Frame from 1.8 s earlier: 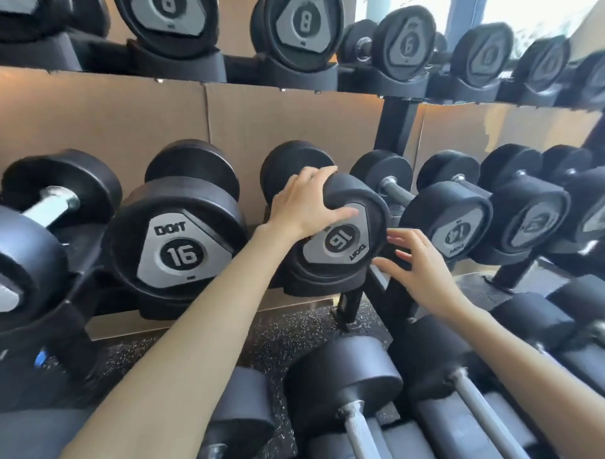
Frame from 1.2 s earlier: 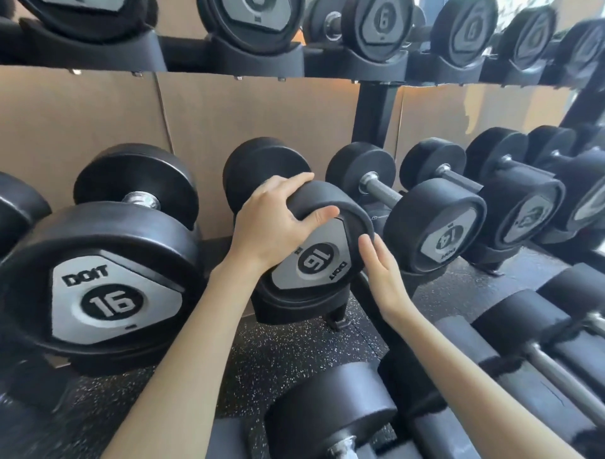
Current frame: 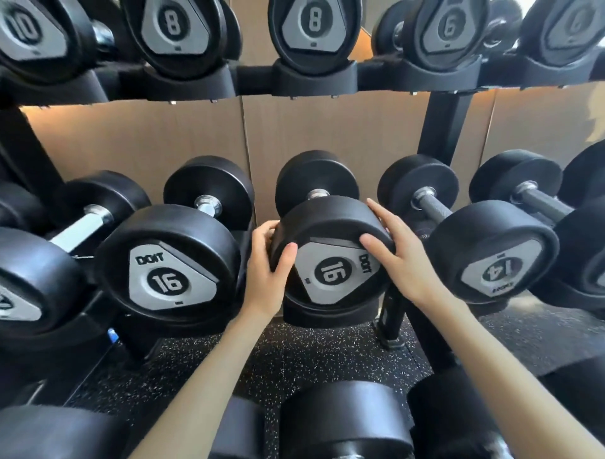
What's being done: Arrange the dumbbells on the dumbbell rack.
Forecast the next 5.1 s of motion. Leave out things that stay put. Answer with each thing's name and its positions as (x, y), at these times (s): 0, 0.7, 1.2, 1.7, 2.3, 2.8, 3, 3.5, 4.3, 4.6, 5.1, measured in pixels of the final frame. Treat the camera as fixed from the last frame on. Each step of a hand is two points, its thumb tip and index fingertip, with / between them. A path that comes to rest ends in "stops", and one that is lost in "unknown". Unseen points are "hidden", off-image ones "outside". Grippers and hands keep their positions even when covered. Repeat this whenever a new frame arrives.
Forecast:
black dumbbell marked 14: (458, 225) (458, 225) (458, 225) (458, 225) (458, 225) (458, 225) (470, 231) (452, 227) (449, 224) stops
left hand: (297, 244)/(288, 223) (334, 227)/(314, 195) (307, 237)/(294, 215) (330, 226)/(310, 199) (305, 236)/(292, 214) (383, 272)/(398, 245) (509, 270)/(484, 224) (538, 229)/(501, 193) (467, 240)/(437, 218) (490, 245)/(444, 218) (524, 230)/(476, 199)
right hand: (359, 236)/(366, 200) (360, 230)/(356, 211) (346, 231)/(360, 193) (367, 257)/(371, 243) (362, 254)/(374, 220) (520, 298)/(517, 266) (571, 285)/(570, 252) (525, 245)/(506, 228) (496, 243)/(473, 190) (508, 277)/(502, 240) (506, 260)/(508, 233)

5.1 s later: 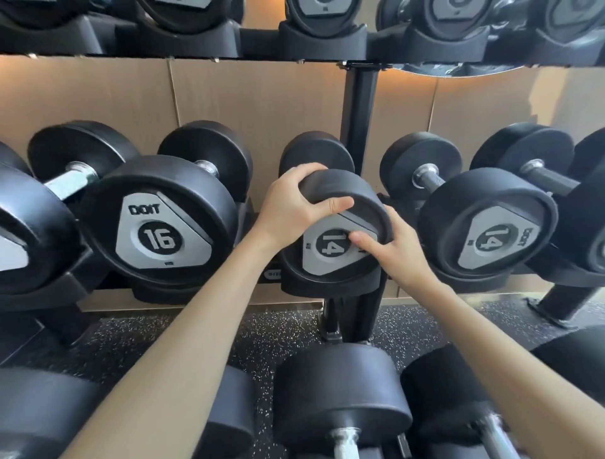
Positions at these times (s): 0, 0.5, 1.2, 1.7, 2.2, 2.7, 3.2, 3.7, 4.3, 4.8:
black dumbbell marked 14: (458, 201) (458, 201) (458, 201) (458, 201) (458, 201) (458, 201) (458, 201) (458, 201) (450, 189) (452, 196)
left hand: (352, 198)/(331, 170) (302, 219)/(292, 198) (328, 199)/(312, 166) (315, 202)/(297, 176) (315, 209)/(300, 180) (320, 212)/(301, 179) (413, 186)/(399, 167) (513, 167)/(469, 149) (539, 197)/(472, 170) (546, 194)/(488, 161)
right hand: (348, 233)/(360, 206) (333, 229)/(346, 173) (329, 222)/(346, 172) (325, 227)/(332, 161) (327, 233)/(346, 167) (388, 224)/(400, 173) outside outside (531, 248)/(507, 211) (501, 259)/(497, 209)

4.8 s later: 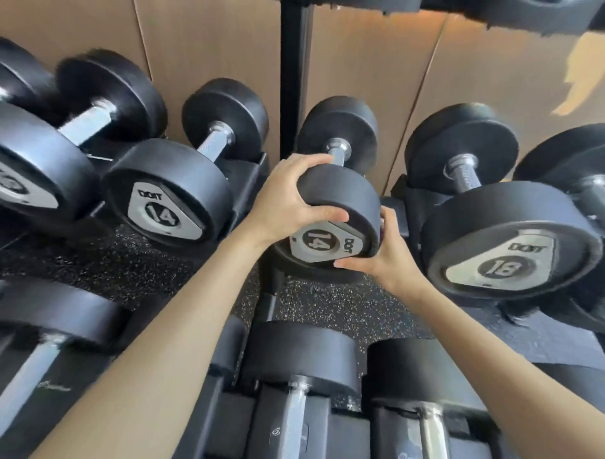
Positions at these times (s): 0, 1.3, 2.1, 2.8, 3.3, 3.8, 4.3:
left hand: (352, 212)/(338, 159) (339, 195)/(333, 160) (294, 196)/(294, 175) (509, 256)/(505, 175) (498, 262)/(530, 172) unknown
right hand: (333, 262)/(364, 208) (342, 208)/(361, 172) (302, 209)/(334, 155) (560, 268)/(595, 204) (546, 290)/(577, 242) unknown

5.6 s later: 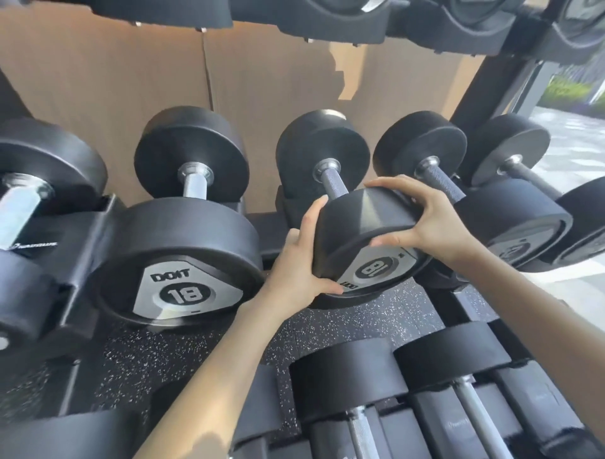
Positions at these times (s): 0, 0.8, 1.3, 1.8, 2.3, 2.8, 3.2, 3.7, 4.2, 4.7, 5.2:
left hand: (346, 287)/(327, 193) (341, 245)/(313, 207) (374, 235)/(346, 182) (330, 259)/(300, 227) (329, 249)/(304, 212) (359, 235)/(328, 192) (356, 282)/(340, 229) (513, 297)/(475, 228) (501, 261)/(454, 204) (504, 260)/(469, 198) (527, 236)/(508, 166)
right hand: (366, 243)/(363, 186) (360, 241)/(355, 184) (396, 228)/(391, 189) (371, 235)/(362, 186) (379, 235)/(376, 187) (415, 221)/(404, 202) (493, 325)/(481, 274) (599, 270)/(578, 227) (514, 232)/(488, 175) (521, 224)/(504, 179) (549, 215)/(523, 185)

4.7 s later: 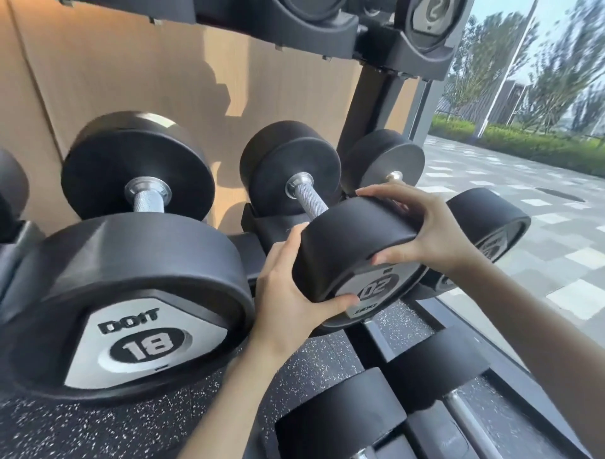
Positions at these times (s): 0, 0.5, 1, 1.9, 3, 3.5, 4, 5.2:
black dumbbell marked 20: (331, 225) (342, 222) (325, 223) (331, 218) (341, 224) (333, 226) (330, 218) (318, 213)
black dumbbell marked 20: (440, 206) (440, 206) (440, 206) (440, 206) (440, 206) (440, 206) (440, 206) (420, 205)
left hand: (363, 301)/(319, 221) (386, 267)/(355, 178) (341, 272)/(290, 233) (419, 235)/(375, 177) (396, 261)/(355, 185) (412, 246)/(374, 186) (406, 243)/(364, 196) (456, 269)/(420, 218)
right hand: (368, 254)/(357, 195) (401, 240)/(383, 202) (342, 263)/(327, 204) (426, 224)/(392, 209) (414, 233)/(385, 199) (414, 235)/(385, 217) (432, 224)/(410, 205) (499, 243)/(462, 194)

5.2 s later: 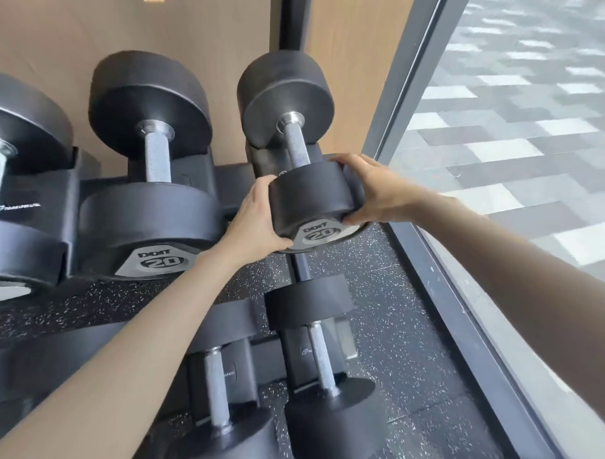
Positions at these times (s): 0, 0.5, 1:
right hand: (344, 222)/(331, 159) (359, 230)/(340, 179) (351, 228)/(339, 173)

